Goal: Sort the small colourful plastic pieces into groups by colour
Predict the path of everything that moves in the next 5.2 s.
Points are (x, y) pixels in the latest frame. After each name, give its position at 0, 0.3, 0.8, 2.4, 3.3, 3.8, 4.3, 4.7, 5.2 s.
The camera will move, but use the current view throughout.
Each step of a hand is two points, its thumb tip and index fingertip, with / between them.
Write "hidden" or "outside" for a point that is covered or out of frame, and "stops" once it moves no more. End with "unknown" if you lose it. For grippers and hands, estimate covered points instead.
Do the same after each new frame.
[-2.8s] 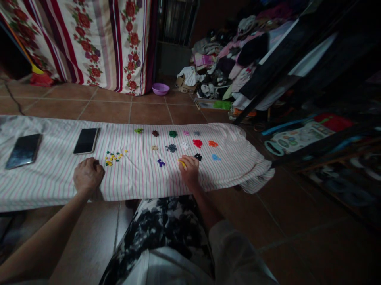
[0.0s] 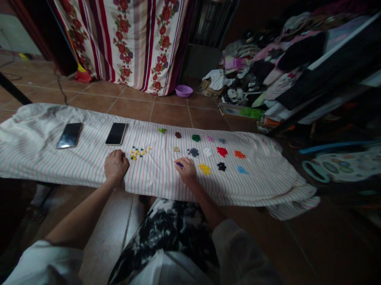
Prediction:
small dark green plastic piece: hidden hidden hidden (150, 148) (165, 140) (201, 136) (200, 137) hidden hidden
right hand: (176, 165)/(174, 163) (176, 163)/(174, 162) (158, 154)/(154, 153) (151, 146)/(150, 146) (165, 142)/(164, 140) (202, 138)/(199, 135) (202, 140)/(197, 136) (202, 140)/(199, 133) (184, 135)/(179, 132)

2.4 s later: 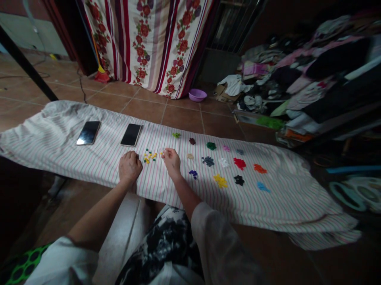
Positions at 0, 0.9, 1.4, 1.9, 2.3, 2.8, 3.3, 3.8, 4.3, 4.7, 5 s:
small dark green plastic piece: (164, 153) (179, 146) (217, 145) (216, 145) hidden hidden hidden hidden hidden hidden hidden
small yellow plastic piece: (163, 153) (163, 153) (163, 153) (163, 153) (163, 153) (163, 153) (163, 153) (163, 153) (189, 160) (226, 175) hidden
right hand: (165, 151)/(164, 150) (180, 148)/(178, 146) (219, 147)/(215, 143) (218, 148)/(212, 144) (218, 148)/(215, 141) (200, 142)/(195, 139) (161, 154)/(158, 153) (163, 154)/(162, 155) (189, 164)/(184, 160) (228, 178)/(223, 173) (222, 181)/(216, 176)

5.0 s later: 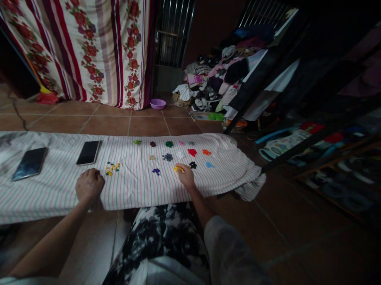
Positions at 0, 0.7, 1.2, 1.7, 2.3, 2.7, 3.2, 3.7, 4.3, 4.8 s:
small yellow plastic piece: hidden hidden hidden hidden hidden hidden hidden (120, 163) (122, 165) (134, 170)
right hand: (180, 169)/(176, 167) (174, 171)/(172, 168) (174, 171)/(171, 170) (173, 171)/(171, 167) (188, 166)/(187, 163) (162, 164)/(159, 160) (123, 167)/(117, 163) (122, 164)/(120, 163) (122, 167)/(122, 164) (134, 173)/(133, 170)

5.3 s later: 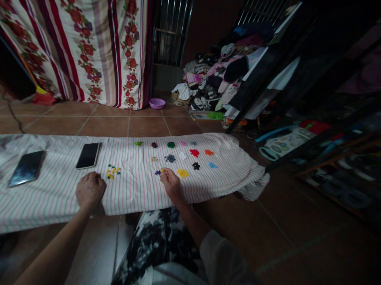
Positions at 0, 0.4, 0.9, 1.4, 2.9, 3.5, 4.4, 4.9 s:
small yellow plastic piece: (165, 172) (187, 172) hidden hidden hidden hidden hidden hidden
small yellow plastic piece: hidden hidden hidden hidden hidden (119, 169) (125, 179) (163, 174)

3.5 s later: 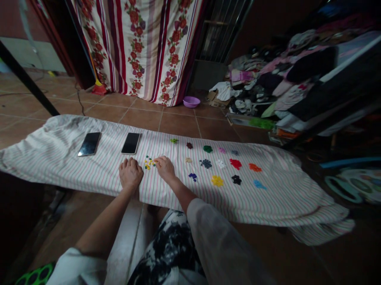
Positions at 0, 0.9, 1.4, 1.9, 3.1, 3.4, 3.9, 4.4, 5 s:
small yellow plastic piece: (155, 162) (161, 174) (200, 180) (220, 177) hidden hidden hidden hidden hidden
right hand: (156, 163)/(153, 162) (163, 177)/(159, 175) (203, 184)/(197, 179) (223, 181)/(220, 173) (223, 182)/(215, 173) (199, 183)/(189, 177) (165, 174)/(159, 171) (153, 165)/(152, 162) (152, 164)/(152, 163)

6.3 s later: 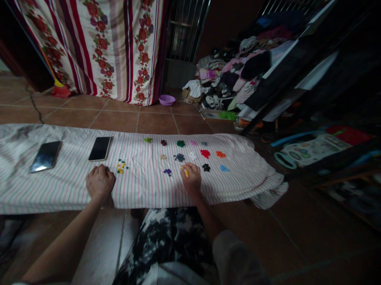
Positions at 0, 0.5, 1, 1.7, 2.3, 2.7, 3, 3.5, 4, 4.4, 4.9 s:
small yellow plastic piece: hidden hidden hidden hidden hidden hidden hidden hidden hidden (122, 162) (132, 160)
right hand: (183, 169)/(181, 167) (187, 171)/(185, 169) (187, 172)/(185, 169) (185, 171)/(183, 169) (185, 169)/(183, 167) (191, 165)/(188, 162) (185, 163)/(183, 158) (131, 165)/(128, 165) (125, 164)/(122, 164) (124, 164)/(122, 163) (132, 162)/(131, 160)

